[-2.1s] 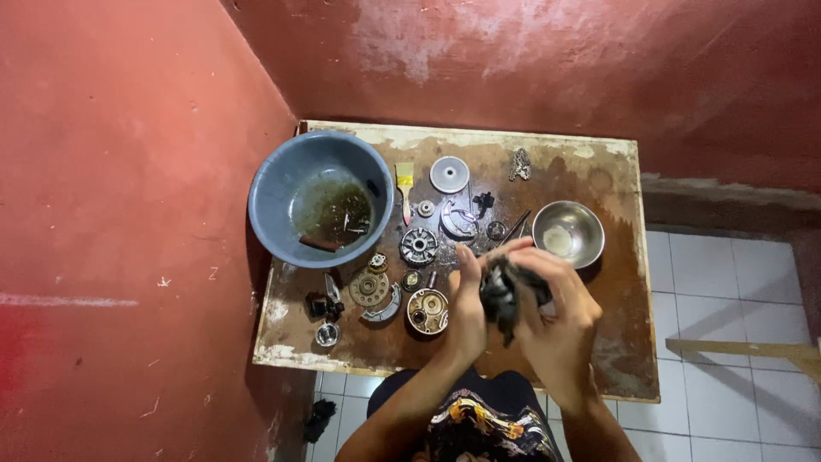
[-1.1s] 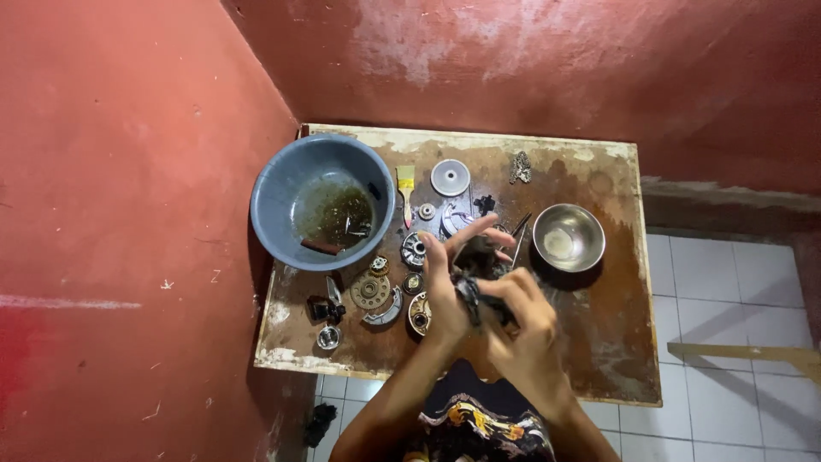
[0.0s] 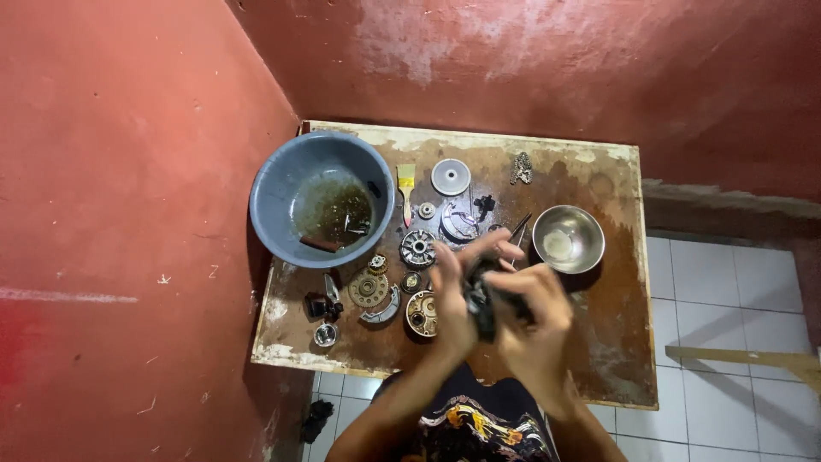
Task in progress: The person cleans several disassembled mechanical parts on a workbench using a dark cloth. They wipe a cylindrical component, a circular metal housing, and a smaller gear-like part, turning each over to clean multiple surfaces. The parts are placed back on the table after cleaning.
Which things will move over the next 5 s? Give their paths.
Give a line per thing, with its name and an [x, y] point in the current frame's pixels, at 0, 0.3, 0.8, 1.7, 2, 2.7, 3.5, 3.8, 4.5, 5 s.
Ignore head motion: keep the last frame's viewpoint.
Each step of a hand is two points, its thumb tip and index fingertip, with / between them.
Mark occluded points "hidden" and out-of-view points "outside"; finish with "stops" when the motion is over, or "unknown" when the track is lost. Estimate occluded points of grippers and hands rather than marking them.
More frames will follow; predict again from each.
dark cloth rag: [493, 300] [481, 312] [484, 314] [488, 304] [501, 290] [485, 301] [482, 290] [487, 285] [471, 313] [472, 312]
gray round metal plate with center hole: [480, 269] [472, 265] [472, 260] [476, 266] [484, 270] [473, 268] [471, 263] [470, 268] [465, 271] [460, 280]
left hand: [437, 251]/[503, 237] [420, 238]/[488, 222] [422, 233]/[491, 219] [427, 240]/[496, 224] [452, 253]/[509, 237] [427, 242]/[488, 226] [423, 241]/[491, 229] [424, 238]/[493, 232] [410, 234]/[479, 229] [417, 241]/[461, 242]
right hand: [490, 297]/[490, 277] [483, 314]/[481, 294] [484, 319]/[483, 296] [492, 304]/[490, 281] [513, 283]/[510, 254] [474, 306]/[471, 287] [479, 297]/[479, 283] [497, 280]/[498, 263] [464, 320]/[460, 301] [459, 334]/[468, 305]

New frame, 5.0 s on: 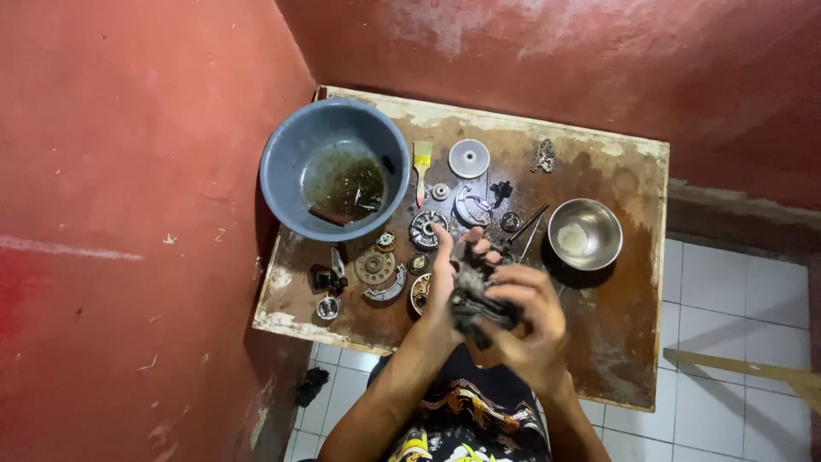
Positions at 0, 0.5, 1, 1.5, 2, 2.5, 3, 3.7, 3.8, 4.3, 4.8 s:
dark cloth rag: [482, 305] [530, 274] [515, 272] [488, 275] [474, 292] [475, 303] [480, 293] [489, 272] [473, 293] [479, 298] [484, 295]
gray round metal plate with center hole: [471, 269] [483, 271] [466, 261] [475, 260] [473, 262] [476, 263] [478, 264] [472, 257] stops
left hand: [431, 225]/[476, 231] [480, 255]/[470, 265] [444, 236]/[456, 229] [445, 233]/[485, 220] [438, 230]/[481, 218] [435, 231]/[489, 219] [440, 233]/[494, 224] [438, 224]/[496, 217] [431, 220]/[491, 212] [430, 212]/[491, 205] [437, 216]/[495, 212]
right hand: [465, 325]/[479, 297] [520, 279]/[530, 250] [507, 280]/[542, 262] [492, 278]/[505, 260] [473, 297]/[484, 280] [473, 314]/[476, 288] [476, 303]/[477, 276] [491, 283]/[502, 256] [472, 308]/[477, 285] stops

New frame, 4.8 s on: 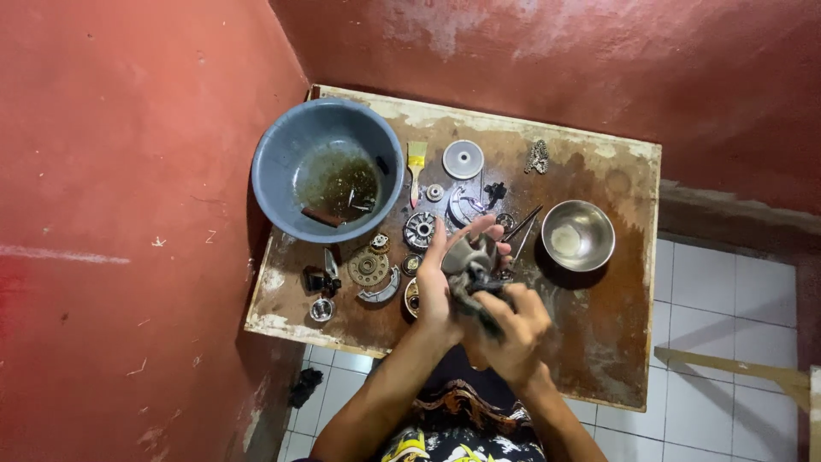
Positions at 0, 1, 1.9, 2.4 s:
dark cloth rag: [480, 300] [493, 289] [508, 279] [500, 286]
right hand: [470, 317]/[475, 296] [489, 307]/[494, 287] [489, 291]/[500, 269] [495, 290]/[527, 261]

